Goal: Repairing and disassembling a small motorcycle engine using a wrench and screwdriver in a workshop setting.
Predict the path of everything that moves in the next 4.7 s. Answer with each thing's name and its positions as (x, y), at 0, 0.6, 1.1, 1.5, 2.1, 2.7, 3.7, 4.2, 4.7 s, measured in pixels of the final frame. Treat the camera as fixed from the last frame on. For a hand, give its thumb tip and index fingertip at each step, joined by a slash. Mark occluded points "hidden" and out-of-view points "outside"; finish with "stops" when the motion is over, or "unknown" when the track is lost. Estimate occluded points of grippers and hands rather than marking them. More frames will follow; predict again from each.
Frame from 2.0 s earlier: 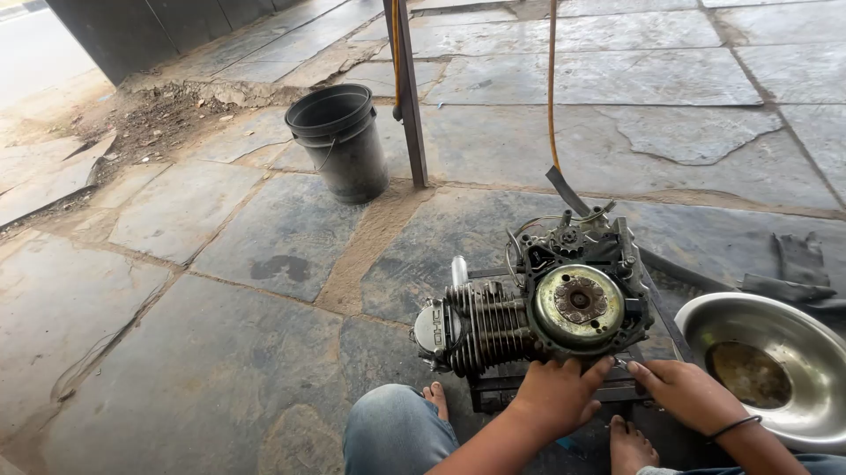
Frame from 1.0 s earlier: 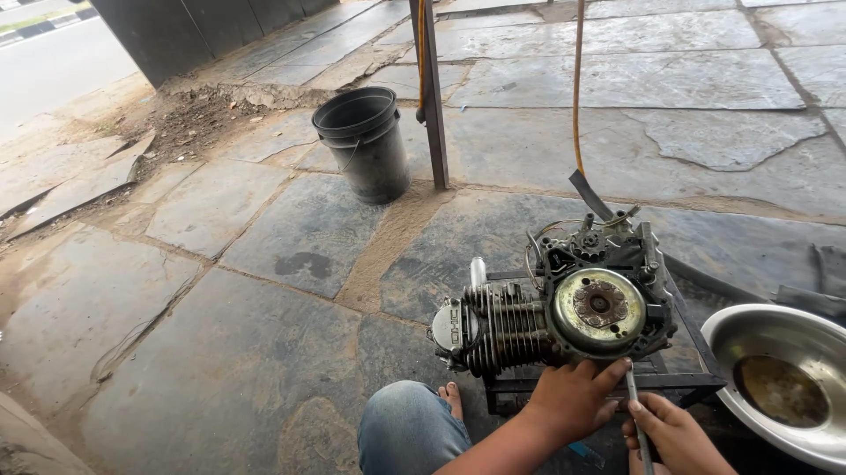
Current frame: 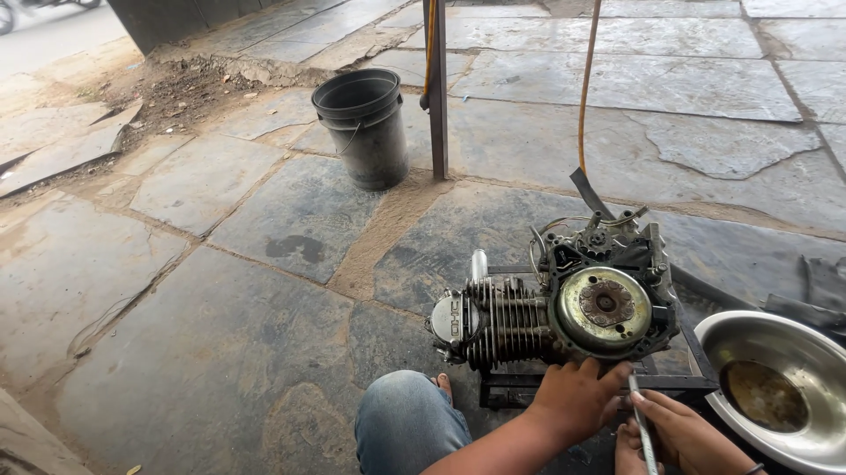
long steel ring wrench: (645, 433) (708, 401) (626, 442) (685, 377) (637, 443) (660, 424) (715, 399) (644, 432) (708, 411)
right hand: (636, 395)/(621, 405) (648, 370)/(658, 380) (630, 398)/(616, 401) (635, 372)/(643, 387) (630, 390)/(618, 393) (635, 385)/(633, 403) (643, 367)/(664, 386) (632, 392)/(626, 425) (645, 376)/(667, 387)

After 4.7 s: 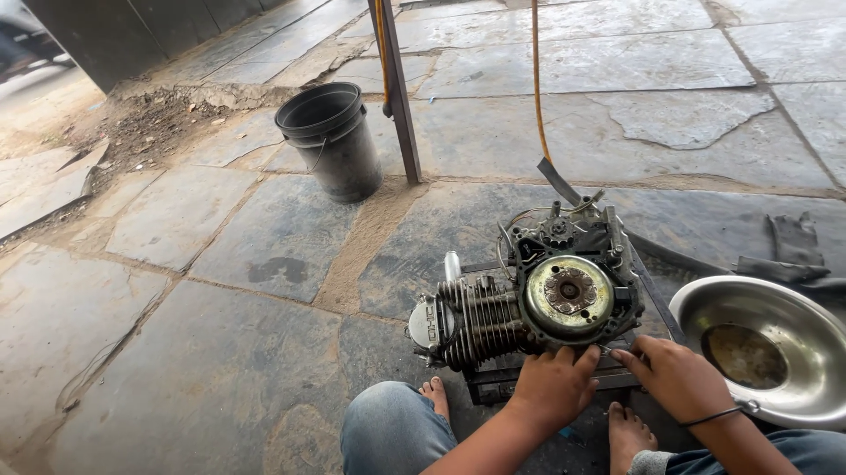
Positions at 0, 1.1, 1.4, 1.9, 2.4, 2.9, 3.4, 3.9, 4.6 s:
long steel ring wrench: (679, 379) (669, 379) (667, 379) (661, 383) (665, 382) (714, 375) (723, 376) (684, 363) (593, 422)
left hand: (593, 388)/(594, 349) (564, 344)/(574, 335) (492, 399)/(481, 371) (435, 391)/(430, 385) unknown
right hand: (618, 354)/(641, 361) (645, 350)/(631, 371) (639, 345)/(622, 368) (631, 348)/(617, 375) (633, 351)/(620, 373) (646, 359)/(637, 348) (656, 365)/(633, 333) (634, 365)/(617, 350) (594, 385)/(585, 376)

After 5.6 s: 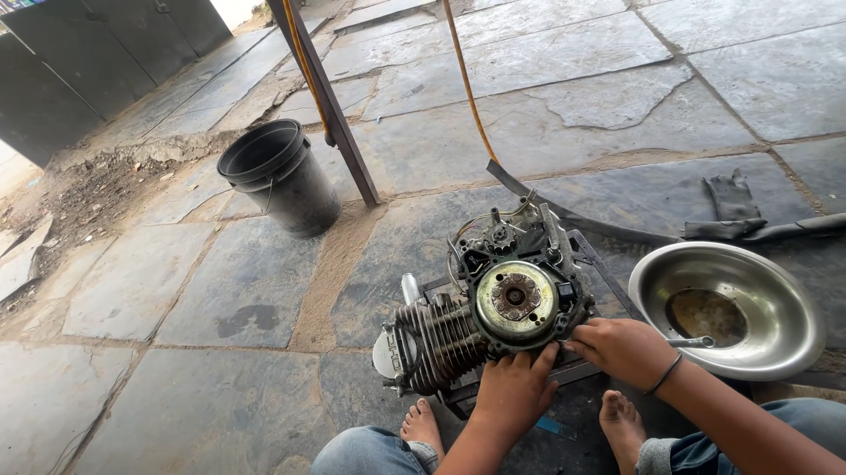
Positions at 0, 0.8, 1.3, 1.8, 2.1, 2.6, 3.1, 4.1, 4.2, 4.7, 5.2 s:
long steel ring wrench: (634, 343) (632, 346) (640, 355) (636, 347) (571, 408) (630, 372) (632, 361) (598, 391) (577, 414) (617, 378) (587, 418)
right hand: (571, 349)/(576, 343) (573, 357)/(568, 342) (582, 368)/(579, 353) (577, 354)/(561, 335) (557, 374)/(556, 370) (568, 338)/(574, 356) (559, 349)/(577, 358) (559, 371)/(571, 379) (556, 383)/(560, 392) (566, 350)/(572, 368) (566, 366)/(569, 387)

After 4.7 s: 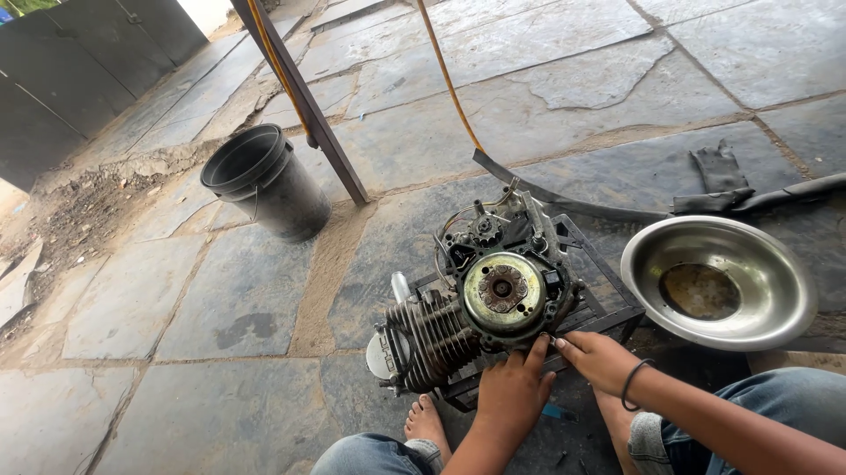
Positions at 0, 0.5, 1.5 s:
long steel ring wrench: (611, 367) (583, 408) (628, 348)
right hand: (559, 342)/(567, 359) (560, 358)/(564, 379) (561, 331)/(583, 347)

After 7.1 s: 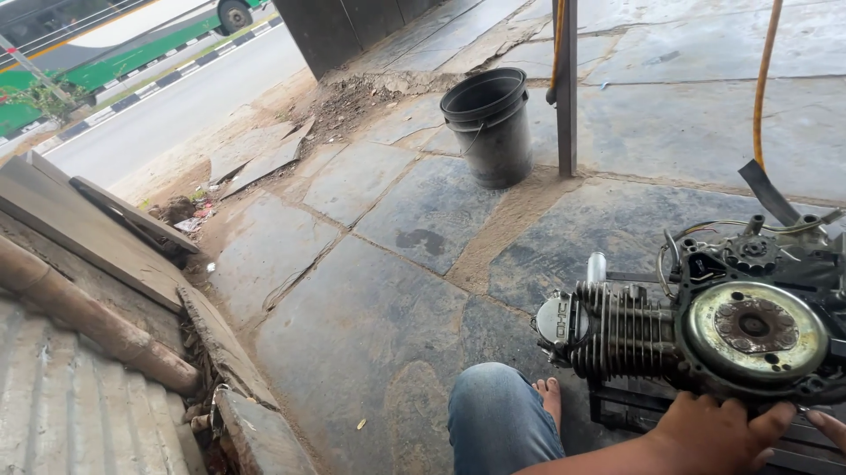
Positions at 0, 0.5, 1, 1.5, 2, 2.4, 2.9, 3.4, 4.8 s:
long steel ring wrench: (822, 422) (832, 425) (843, 427) (828, 444) outside outside outside outside outside
left hand: (765, 460)/(787, 407) (783, 456)/(792, 417) (782, 468)/(804, 420) (758, 454)/(785, 406) (763, 463)/(784, 405) (760, 460)/(769, 407) (756, 446)/(783, 413) (758, 444)/(780, 415) (745, 444)/(773, 402)

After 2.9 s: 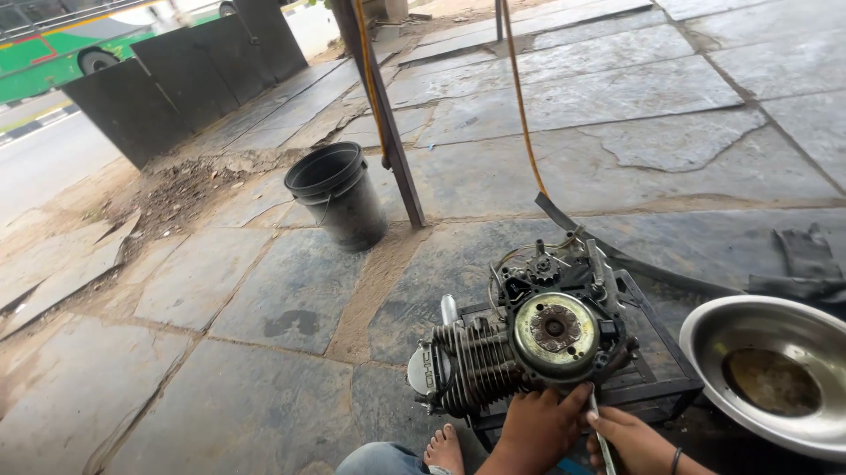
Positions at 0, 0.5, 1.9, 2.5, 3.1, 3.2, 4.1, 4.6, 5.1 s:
long steel ring wrench: (604, 446) (641, 414) (643, 419) (630, 436) (639, 432) (637, 436) (674, 413) (669, 427) (591, 455)
right hand: (590, 409)/(582, 421) (592, 393)/(594, 402) (586, 385)/(603, 400) (604, 403)/(598, 411) (597, 399)/(612, 406) (597, 403)/(610, 407) (600, 402)/(618, 400) (598, 401)/(620, 403) (581, 413)/(579, 430)

